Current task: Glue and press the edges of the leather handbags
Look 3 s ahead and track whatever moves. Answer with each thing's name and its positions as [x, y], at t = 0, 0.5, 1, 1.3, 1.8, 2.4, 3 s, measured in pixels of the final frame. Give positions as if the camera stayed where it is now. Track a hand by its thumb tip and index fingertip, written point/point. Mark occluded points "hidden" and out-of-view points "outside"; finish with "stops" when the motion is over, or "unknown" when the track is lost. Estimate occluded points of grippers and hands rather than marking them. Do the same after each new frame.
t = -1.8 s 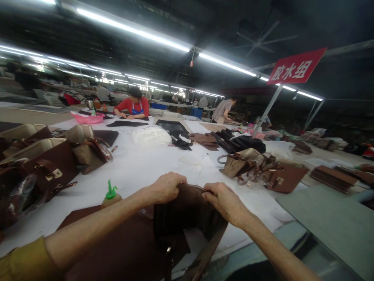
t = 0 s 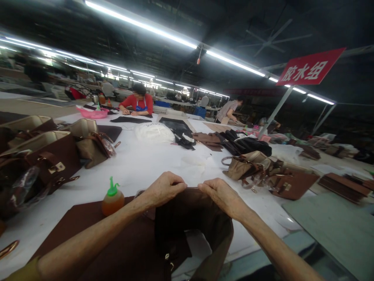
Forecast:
left hand: [185, 187]/[179, 196] [185, 187]/[184, 197] [187, 189]/[187, 196] [190, 191]/[185, 198] [173, 180]/[173, 189] [173, 189]/[175, 193] [174, 189]/[175, 194]
right hand: [200, 185]/[210, 200] [198, 187]/[206, 200] [196, 187]/[204, 201] [192, 192]/[195, 200] [194, 191]/[199, 201] [191, 191]/[196, 201] [182, 191]/[186, 201]

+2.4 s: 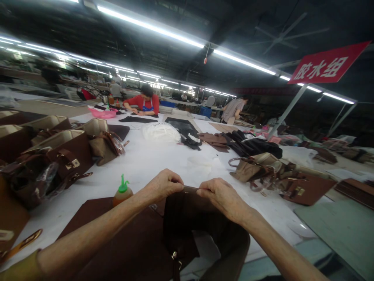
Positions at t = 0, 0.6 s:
right hand: [200, 191]/[205, 201] [191, 191]/[194, 200]

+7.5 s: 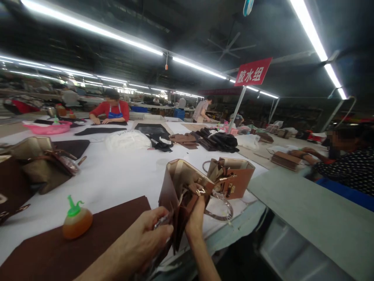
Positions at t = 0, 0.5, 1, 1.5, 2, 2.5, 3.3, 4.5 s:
brown leather handbag: [184, 199] [167, 223] [163, 221] [170, 225] [175, 223] [178, 223] stops

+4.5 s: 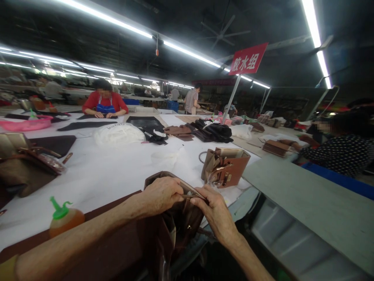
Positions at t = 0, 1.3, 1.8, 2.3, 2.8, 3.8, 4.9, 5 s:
right hand: [193, 196]/[192, 203] [194, 196]/[191, 196] [195, 193]/[193, 203] [193, 192]/[192, 200] [195, 192]/[191, 197] [193, 195]/[189, 199] [191, 190]/[188, 193] [190, 189]/[188, 192]

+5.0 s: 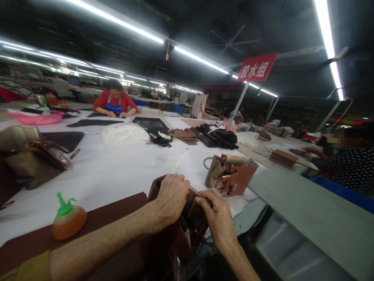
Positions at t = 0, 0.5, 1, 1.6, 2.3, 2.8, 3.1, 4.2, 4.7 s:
brown leather handbag: [179, 222] [180, 219] [179, 219] [181, 222] [176, 222] [174, 233] [177, 235] stops
left hand: [186, 192]/[185, 193] [182, 184]/[182, 189] [182, 183]/[181, 189] [181, 187]/[183, 193] [175, 193]/[182, 180] [146, 198]/[168, 196] [159, 200]/[173, 197] [161, 198]/[173, 198] [161, 197]/[172, 194]
right hand: [197, 196]/[195, 199] [198, 195]/[197, 201] [198, 195]/[196, 201] [206, 201]/[203, 207] [187, 193]/[187, 196] [195, 205]/[200, 214] [194, 205]/[197, 210] [184, 194]/[188, 203] [178, 192]/[177, 198]

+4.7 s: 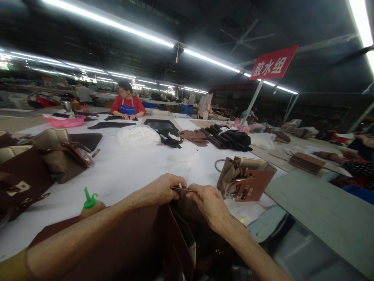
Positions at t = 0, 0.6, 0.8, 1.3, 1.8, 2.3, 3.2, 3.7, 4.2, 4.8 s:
brown leather handbag: [193, 236] [190, 235] [190, 237] [190, 236] [186, 237] [181, 232] [179, 236] [181, 235] stops
left hand: [176, 197]/[186, 195] [178, 195]/[177, 196] [179, 193]/[178, 196] [178, 193]/[177, 198] [180, 189]/[176, 186] [176, 209]/[176, 185] [169, 195]/[178, 192] [192, 196]/[192, 200] [197, 198]/[196, 203] [193, 193]/[196, 199]
right hand: [192, 194]/[191, 199] [191, 193]/[196, 203] [191, 193]/[193, 200] [192, 195]/[183, 193] [183, 189]/[183, 196] [209, 193]/[211, 197] [208, 203]/[212, 213] [210, 204]/[212, 212] [203, 199]/[203, 206] [202, 193]/[209, 204]

